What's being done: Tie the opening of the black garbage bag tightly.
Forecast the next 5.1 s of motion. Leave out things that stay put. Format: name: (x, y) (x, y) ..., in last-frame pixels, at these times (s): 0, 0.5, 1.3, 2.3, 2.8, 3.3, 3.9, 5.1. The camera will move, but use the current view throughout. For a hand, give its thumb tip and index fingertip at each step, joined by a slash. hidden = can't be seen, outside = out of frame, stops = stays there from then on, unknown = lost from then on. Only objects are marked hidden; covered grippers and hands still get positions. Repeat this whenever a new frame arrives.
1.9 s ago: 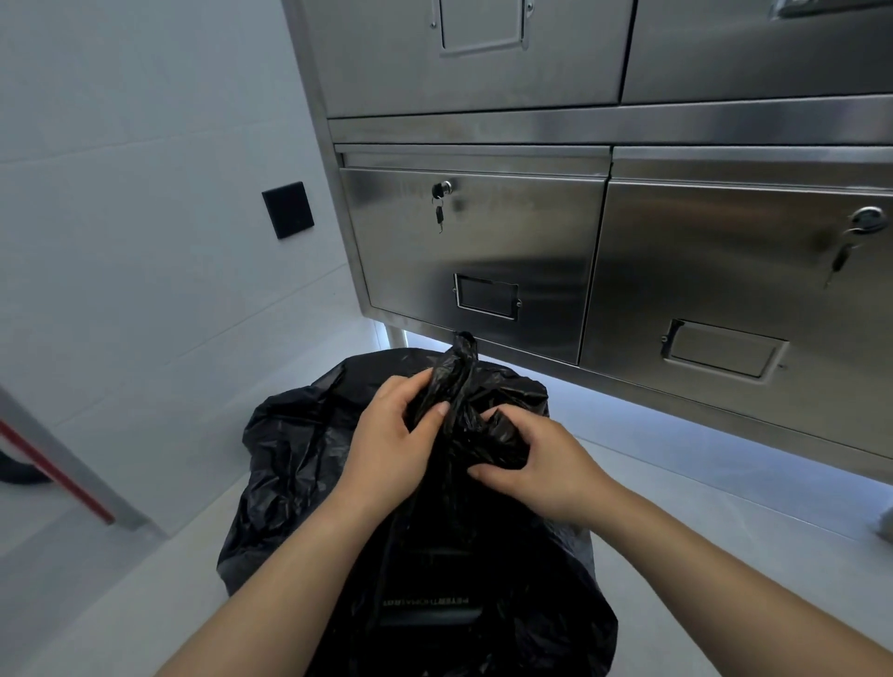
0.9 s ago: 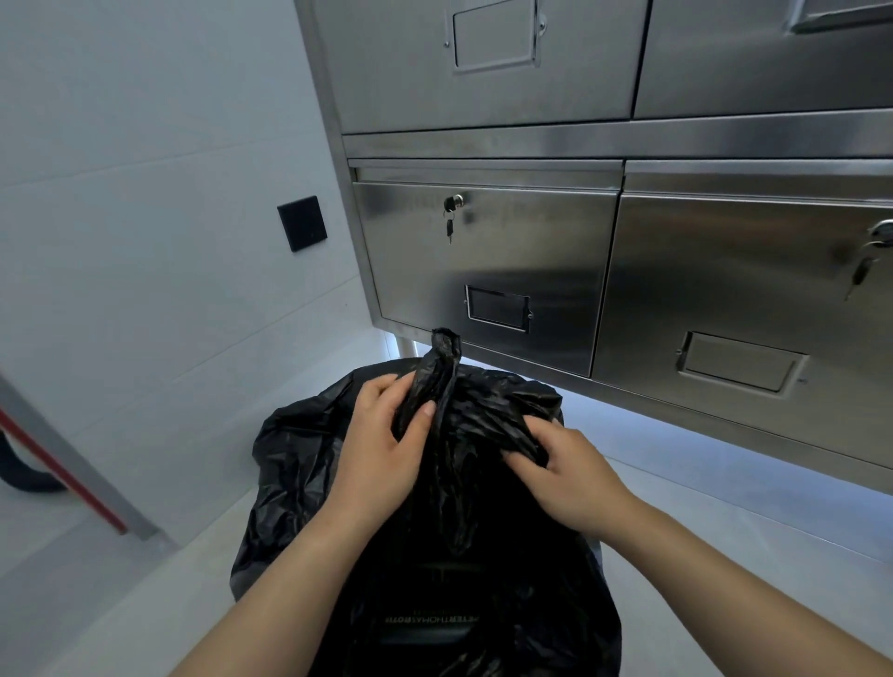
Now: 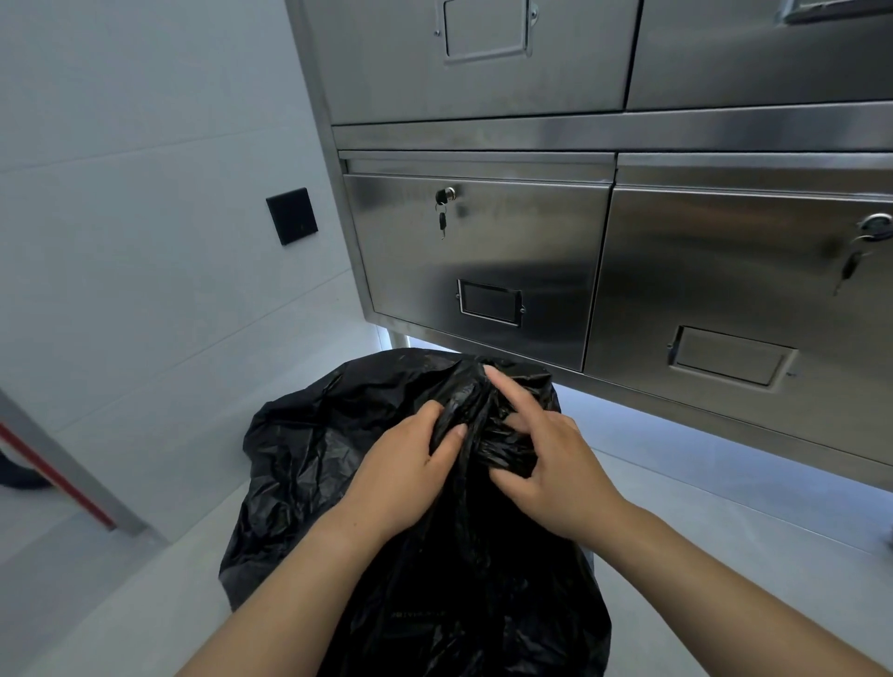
left hand: (466, 425)/(452, 436) (481, 458)/(476, 401) (455, 425)/(463, 433) (448, 425)/(444, 436) (442, 413)/(453, 423) (452, 419)/(456, 432) (453, 426)/(456, 435) (488, 435)/(484, 404)
right hand: (484, 467)/(479, 367) (482, 447)/(475, 411) (474, 450)/(475, 412) (477, 469)/(473, 415) (465, 471)/(461, 401) (493, 456)/(475, 401) (470, 455)/(465, 447) (495, 411)/(491, 405)

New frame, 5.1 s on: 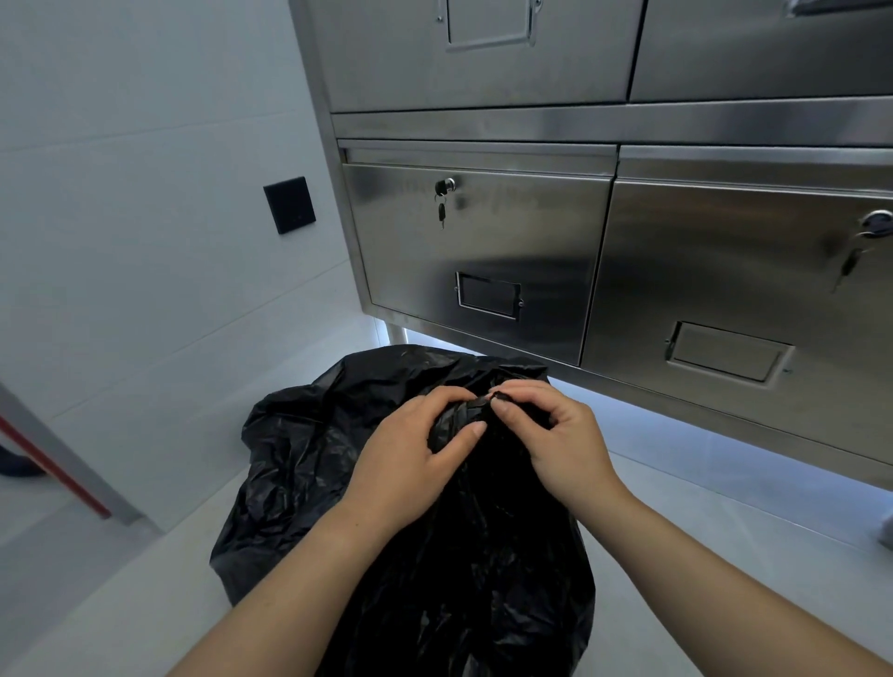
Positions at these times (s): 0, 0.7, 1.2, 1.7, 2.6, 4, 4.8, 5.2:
black garbage bag: (440, 519) (435, 512) (438, 514) (446, 513) (460, 510) (448, 498) (442, 518) (433, 500)
left hand: (485, 427)/(481, 396) (451, 424)/(438, 445) (474, 425)/(471, 381) (475, 410)/(458, 427) (525, 423)/(509, 411) (478, 420)/(437, 455) (456, 431)/(432, 443) (433, 403)/(416, 414)
right hand: (492, 403)/(488, 397) (547, 357)/(540, 355) (538, 380)/(533, 373) (567, 376)/(559, 379) (520, 411)/(503, 398) (546, 361)/(510, 371) (515, 412)/(506, 426) (535, 397)/(525, 393)

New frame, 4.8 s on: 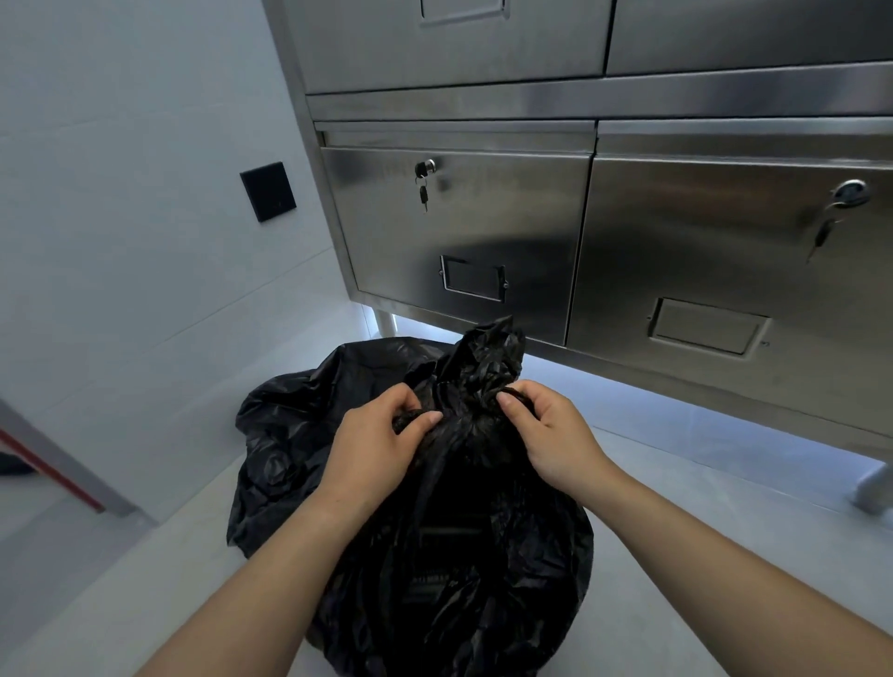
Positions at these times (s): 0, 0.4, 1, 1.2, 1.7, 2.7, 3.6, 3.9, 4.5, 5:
black garbage bag: (426, 496) (416, 478) (417, 467) (414, 475) (410, 475) (412, 487) (420, 483) (412, 485) (417, 488) (412, 481)
left hand: (438, 411)/(414, 424) (413, 384)/(397, 396) (415, 352)/(435, 357) (392, 354)/(418, 383) (392, 370)/(412, 396) (432, 424)/(419, 426) (417, 459)/(416, 449) (403, 473)/(400, 453) (412, 472)/(411, 453) (404, 464)/(401, 447)
right hand: (495, 391)/(486, 405) (514, 375)/(504, 371) (492, 342)/(486, 348) (492, 361)/(487, 382) (534, 354)/(519, 372) (508, 406)/(503, 408) (530, 449)/(534, 421) (553, 458)/(546, 437) (545, 454)/(546, 446) (531, 452)/(551, 451)

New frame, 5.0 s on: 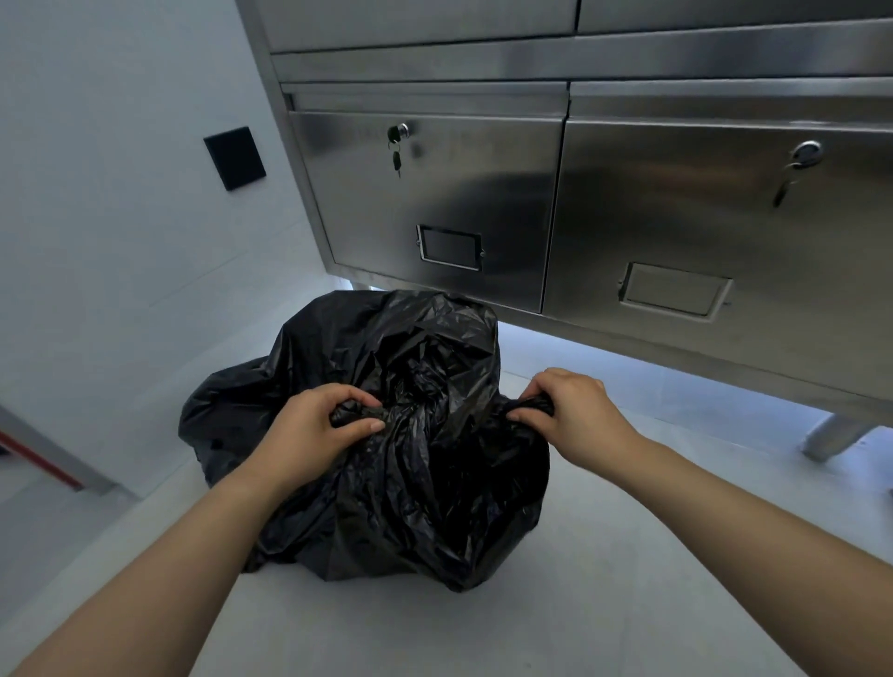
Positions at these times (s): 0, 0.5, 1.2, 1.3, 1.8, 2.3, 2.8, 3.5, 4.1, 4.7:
black garbage bag: (391, 440) (386, 443) (384, 447) (383, 449) (379, 444) (372, 439) (385, 444) (395, 449) (390, 448) (382, 464)
left hand: (382, 424)/(379, 408) (369, 431)/(365, 428) (366, 443)/(357, 434) (369, 448)/(364, 434) (346, 444)/(346, 437) (342, 345)/(347, 338) (424, 331)/(420, 338) (438, 365)/(442, 340) (428, 374)/(432, 340) (429, 395)/(426, 383)
right hand: (504, 409)/(523, 407) (521, 418)/(540, 422) (517, 425)/(521, 423) (519, 428)/(522, 425) (539, 420)/(544, 424) (523, 347)/(519, 350) (480, 323)/(465, 342) (447, 363)/(451, 324) (447, 363)/(441, 337) (435, 392)/(438, 387)

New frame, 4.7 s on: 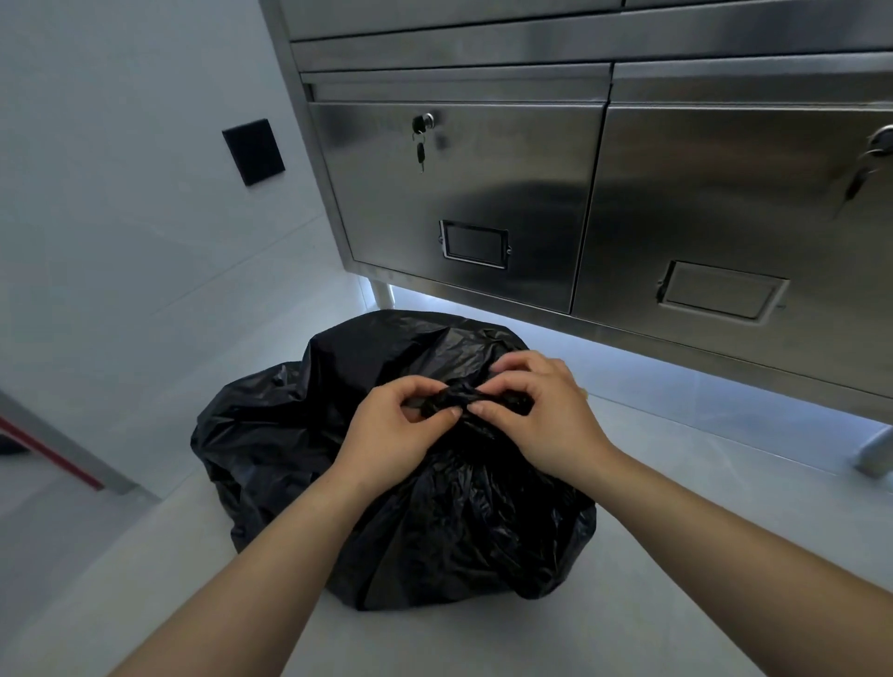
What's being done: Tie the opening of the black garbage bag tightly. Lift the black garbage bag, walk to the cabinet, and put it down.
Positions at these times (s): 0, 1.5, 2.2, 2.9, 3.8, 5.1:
black garbage bag: (412, 482) outside hidden hidden hidden hidden
left hand: (462, 407)/(458, 393) outside unknown
right hand: (469, 403)/(472, 398) outside unknown

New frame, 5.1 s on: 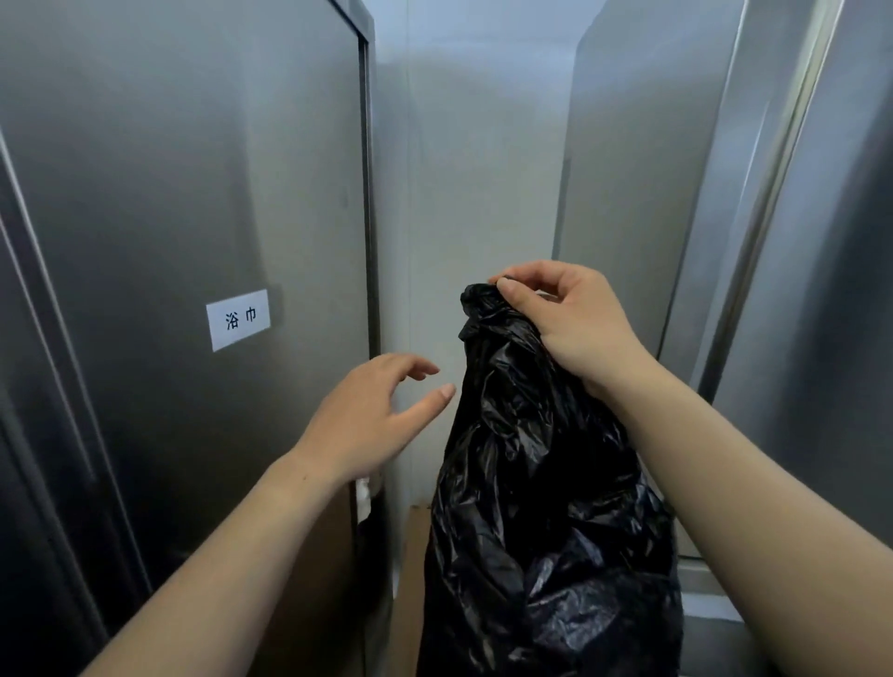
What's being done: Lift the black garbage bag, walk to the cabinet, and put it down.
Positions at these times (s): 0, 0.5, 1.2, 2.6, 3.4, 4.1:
black garbage bag: (547, 510) (518, 478) (461, 529) (497, 323) (463, 441) (465, 489)
left hand: (451, 385)/(443, 371) (394, 429)/(404, 414) (384, 421)/(387, 412) (445, 215)/(451, 210) (455, 380)/(453, 364) (448, 434)/(445, 419)
right hand: (496, 282)/(492, 283) (509, 203)/(504, 203) (530, 304)/(522, 308) (522, 197)/(520, 194) (502, 362)/(501, 354) (489, 420)/(493, 408)

